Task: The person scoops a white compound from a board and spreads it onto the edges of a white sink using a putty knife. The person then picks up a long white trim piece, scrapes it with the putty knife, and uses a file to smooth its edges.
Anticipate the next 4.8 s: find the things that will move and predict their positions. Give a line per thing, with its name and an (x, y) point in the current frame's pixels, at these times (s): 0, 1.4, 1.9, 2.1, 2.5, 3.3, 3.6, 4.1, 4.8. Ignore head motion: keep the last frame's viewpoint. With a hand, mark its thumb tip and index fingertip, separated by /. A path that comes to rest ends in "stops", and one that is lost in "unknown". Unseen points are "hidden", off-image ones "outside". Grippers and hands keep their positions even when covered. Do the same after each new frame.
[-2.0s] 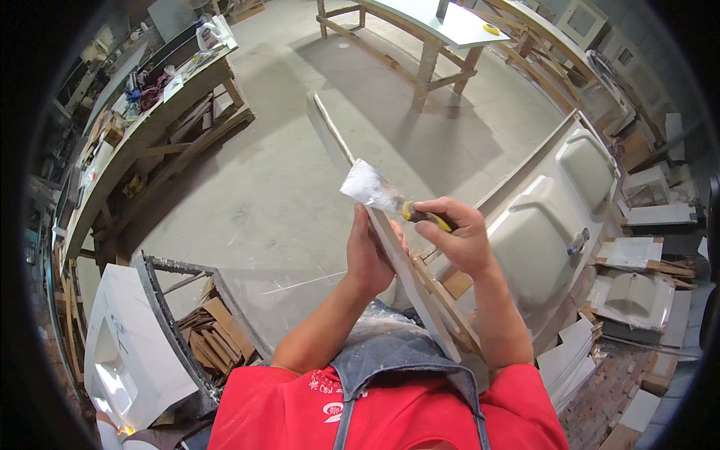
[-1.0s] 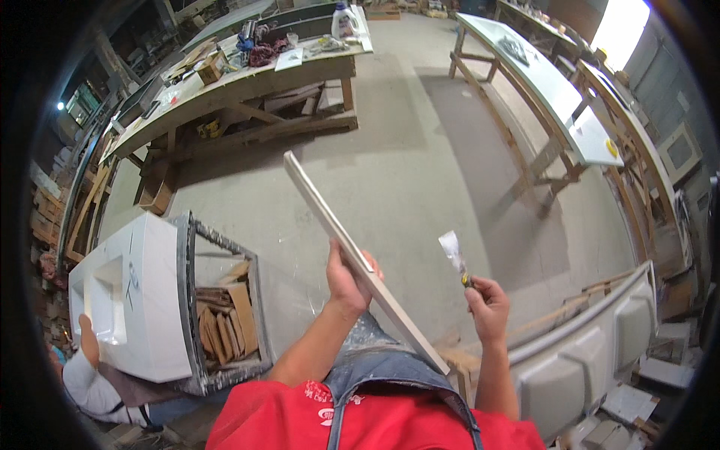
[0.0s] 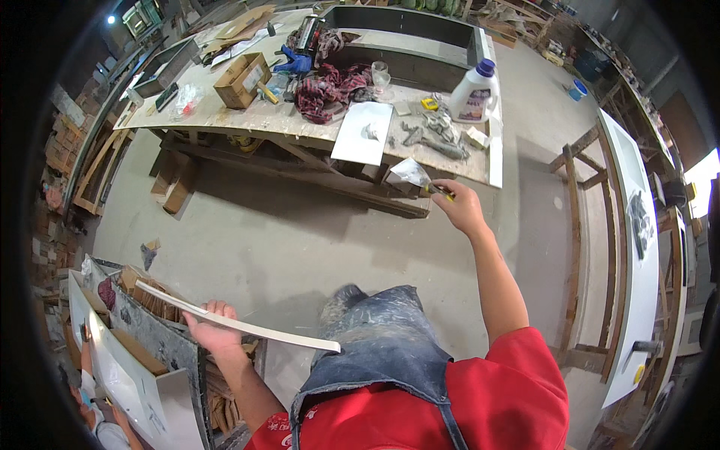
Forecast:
long white trim piece: (234, 325) (283, 187) (251, 163) (249, 167) (238, 173) (226, 190) (213, 201) (220, 201) (232, 187)
putty knife with yellow and black handle: (428, 184) (362, 108) (297, 133) (289, 138) (324, 125) (350, 131) (364, 120) (354, 96) (316, 119)
left hand: (182, 310)/(203, 312) (221, 192)/(248, 180) (198, 165)/(218, 153) (191, 168)/(212, 155) (174, 178)/(197, 167) (151, 203)/(173, 185) (145, 214)/(164, 194) (160, 227)/(167, 206) (185, 210)/(190, 192)
right hand: (436, 198)/(437, 185) (386, 102)/(371, 104) (321, 124)/(306, 124) (314, 130)/(301, 129) (353, 116)/(334, 111) (383, 123)/(359, 115) (396, 111)/(373, 104) (383, 96)/(362, 93) (344, 127)/(323, 117)

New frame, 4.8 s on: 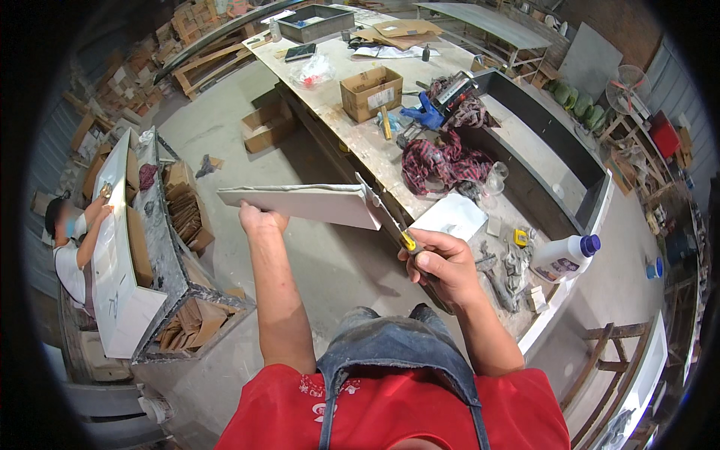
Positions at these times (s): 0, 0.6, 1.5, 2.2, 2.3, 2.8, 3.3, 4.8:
long white trim piece: (298, 202) (296, 203) (291, 204) (220, 291) (217, 309) (205, 384) (186, 361) (230, 137)
putty knife with yellow and black handle: (398, 228) (401, 228) (431, 228) (490, 253) (488, 247) (481, 247) stops
left hand: (244, 194)/(259, 180) (246, 192)/(261, 178) (239, 196)/(253, 183) (164, 279)/(186, 270) (161, 305)/(177, 290) (163, 398)/(164, 381) (153, 380)/(164, 362) (203, 107)/(218, 112)
right hand: (417, 259)/(406, 231) (411, 257)/(409, 231) (448, 253)/(447, 233) (496, 262)/(490, 264) (494, 255)/(490, 258) (499, 262)/(501, 251) (387, 318)/(384, 316) (301, 165)/(299, 155)

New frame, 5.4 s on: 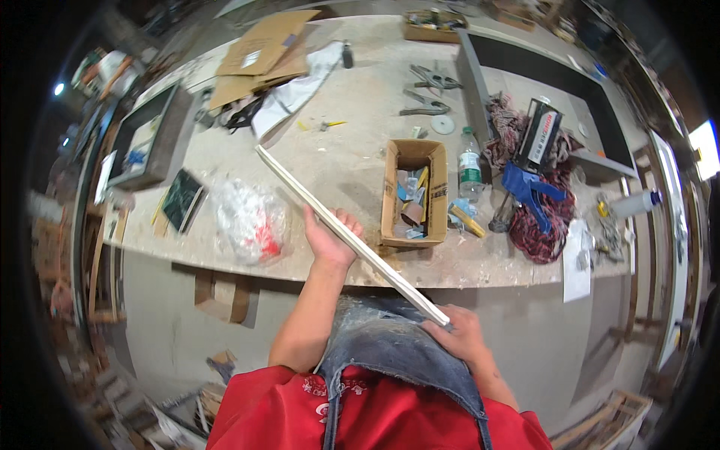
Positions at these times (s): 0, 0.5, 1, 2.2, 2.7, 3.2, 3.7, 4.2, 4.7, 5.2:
small open cardboard box of tools: (414, 192) (414, 192) (414, 192) (408, 198) (409, 197) (418, 186) (421, 190) (426, 182) (435, 188) (436, 188)
thin dark metal blade: hidden hidden hidden (415, 129) (415, 129) (417, 142) (407, 138) (412, 231) (429, 259) (439, 234)
left hand: (302, 206)/(329, 222) (327, 209)/(341, 233) (376, 179)/(379, 178) (428, 222)/(411, 213) (424, 117)/(416, 116) (409, 146)/(406, 140) (412, 132)/(410, 131) (394, 228)/(396, 222) (413, 203)/(424, 193) (425, 219)/(427, 209)
right hand: (424, 325)/(427, 309) (381, 320)/(387, 316) (376, 320)/(385, 309) (398, 227)/(402, 231) (396, 230)/(407, 230) (408, 236)/(414, 220) (419, 238)/(441, 225) (403, 231)/(415, 225) (415, 262)/(419, 260) (423, 248)/(444, 234)

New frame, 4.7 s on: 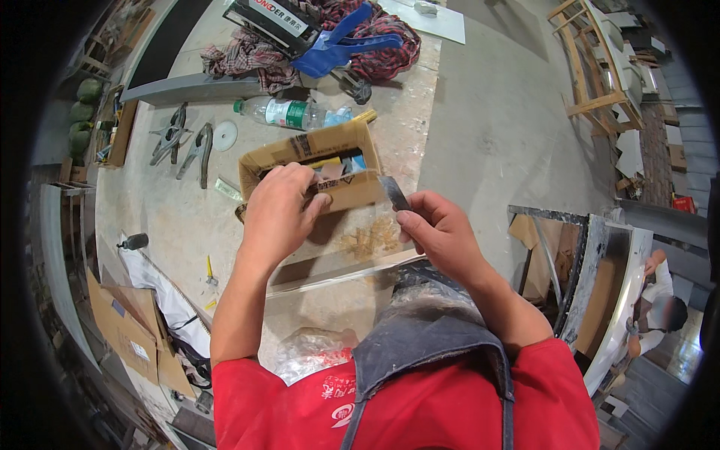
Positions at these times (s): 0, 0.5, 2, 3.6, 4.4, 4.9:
thin dark metal blade: (396, 195) (369, 175) (365, 182) (365, 161) (355, 164) (355, 167)
left hand: (323, 200)/(312, 184) (346, 189)/(334, 184) (356, 185)/(349, 184) (355, 173)/(346, 168) stops
right hand: (400, 216)/(397, 208) (382, 200)/(374, 172) (389, 217)/(374, 184) (390, 194)/(383, 165) (383, 192)/(369, 171) (382, 196)/(369, 173)

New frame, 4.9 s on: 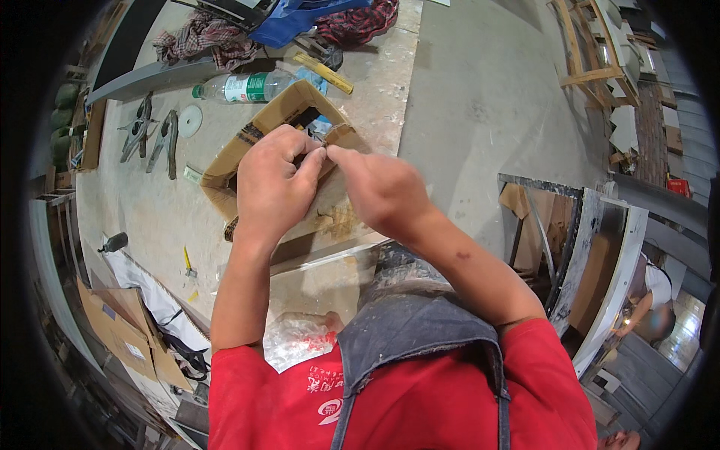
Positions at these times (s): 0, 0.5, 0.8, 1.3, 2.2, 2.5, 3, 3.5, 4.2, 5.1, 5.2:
thin dark metal blade: (321, 144) (371, 177) (374, 157) (376, 131) (378, 144) (378, 144) (378, 144) (378, 144) (388, 141) (383, 267) (383, 267)
small cardboard strip: hidden (341, 143) (341, 143) (341, 143) (387, 108) (396, 153) (457, 248) (448, 282) (358, 295) (364, 286) (364, 287)
left hand: (315, 152)/(308, 151) (315, 156)/(310, 157) (310, 152)/(305, 155) (296, 166)/(295, 148) (298, 161)/(272, 177) (329, 172)/(312, 146) (420, 242)/(420, 232) (424, 280)/(415, 278) (355, 283)/(347, 278) (368, 261)/(358, 261) (366, 260)/(358, 263)
right hand: (352, 174)/(335, 150) (374, 198)/(356, 177) (357, 186)/(345, 169) (388, 148)/(388, 137) (395, 102)/(390, 102) (424, 136)/(413, 130) (448, 234)/(445, 223) (442, 190)/(434, 183) (401, 163)/(404, 158) (395, 259)/(392, 260) (394, 262)/(392, 261)

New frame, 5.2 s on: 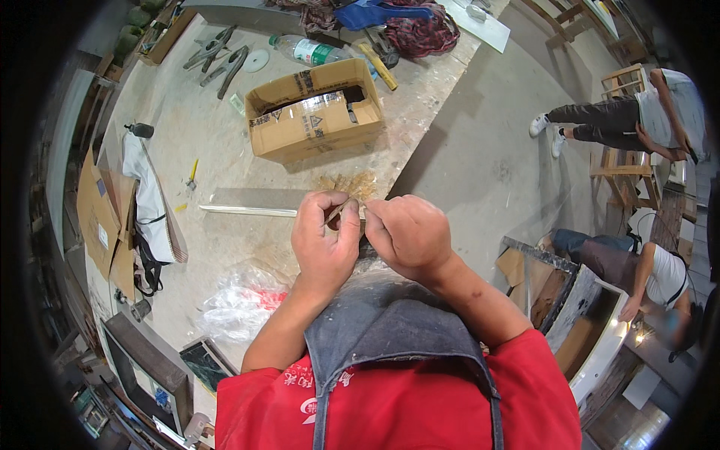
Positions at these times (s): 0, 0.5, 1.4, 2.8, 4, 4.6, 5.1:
thin dark metal blade: (362, 210) (333, 189) (320, 193) (366, 176) (290, 201) (305, 199) (325, 184)
small cardboard strip: (338, 210) (337, 196) (331, 197) (294, 176) (310, 213) (281, 217) (261, 219)
left hand: (350, 204)/(342, 202) (338, 204)/(331, 199) (328, 205)/(319, 193) (293, 186)/(285, 176) (315, 218)/(306, 217) (296, 218)/(288, 216) (258, 226)/(256, 217)
right hand: (374, 216)/(372, 206) (365, 220)/(363, 207) (362, 221)/(362, 210) (380, 193)/(378, 189) (331, 222)/(324, 208) (341, 220)/(338, 211) (351, 202)/(350, 198)

